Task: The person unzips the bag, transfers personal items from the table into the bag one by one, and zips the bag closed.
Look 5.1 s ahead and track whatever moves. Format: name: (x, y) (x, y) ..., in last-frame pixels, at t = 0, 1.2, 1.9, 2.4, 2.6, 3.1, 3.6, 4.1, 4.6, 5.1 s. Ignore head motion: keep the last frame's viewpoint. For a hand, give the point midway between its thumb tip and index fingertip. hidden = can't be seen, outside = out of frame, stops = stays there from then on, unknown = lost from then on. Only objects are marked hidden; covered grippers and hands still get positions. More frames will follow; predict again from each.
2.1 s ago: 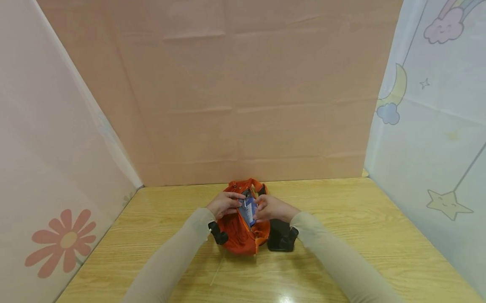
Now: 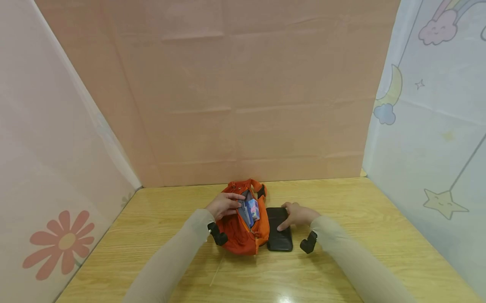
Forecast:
black smartphone: (279, 229) (283, 225) (283, 216) (275, 208) (269, 208) (260, 208) (258, 208) (256, 208) stops
right hand: (284, 220) (287, 217) (293, 206) (288, 202) (282, 201) (271, 200) (267, 205) (266, 207) (262, 206) (259, 211)

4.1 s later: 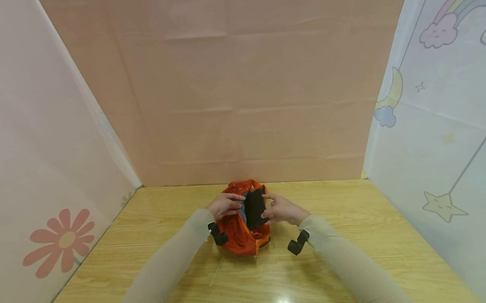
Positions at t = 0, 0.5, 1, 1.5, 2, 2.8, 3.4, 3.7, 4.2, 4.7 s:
right hand: (266, 207) (262, 206) (258, 211) (256, 215) (256, 217) (252, 218) (266, 204) (270, 206) (271, 210) (274, 211)

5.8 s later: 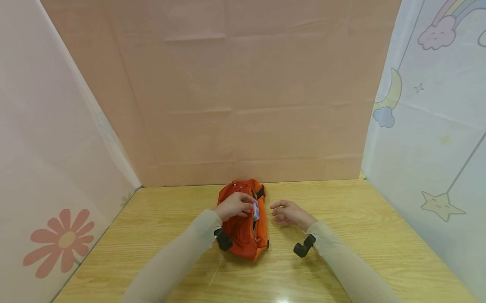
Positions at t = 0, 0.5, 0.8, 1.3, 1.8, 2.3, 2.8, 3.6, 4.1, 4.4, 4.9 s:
left hand: (258, 206) (261, 224) (264, 242) (263, 259) (262, 260) (260, 257) (256, 252) stops
right hand: (276, 211) (276, 212) (276, 211) (276, 211) (277, 211) (277, 210) (272, 212) (260, 237) (261, 241) stops

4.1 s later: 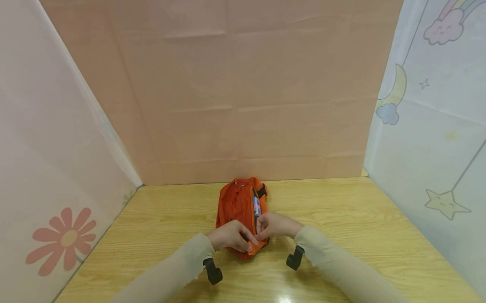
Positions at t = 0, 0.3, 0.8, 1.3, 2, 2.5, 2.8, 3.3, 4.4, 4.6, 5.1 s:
right hand: (262, 240) (262, 241) (263, 242) (262, 242) (261, 245) (263, 245) (263, 245) (263, 239) (263, 240) (261, 240) (262, 229)

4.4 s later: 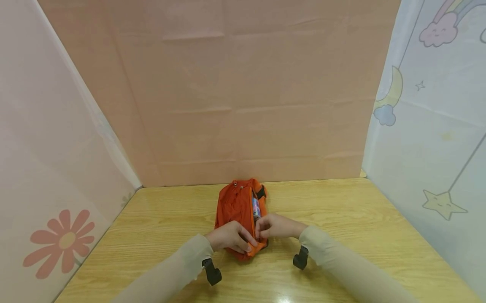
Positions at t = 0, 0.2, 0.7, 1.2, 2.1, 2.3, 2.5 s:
right hand: (262, 241) (261, 241) (262, 230) (262, 216) (263, 208) stops

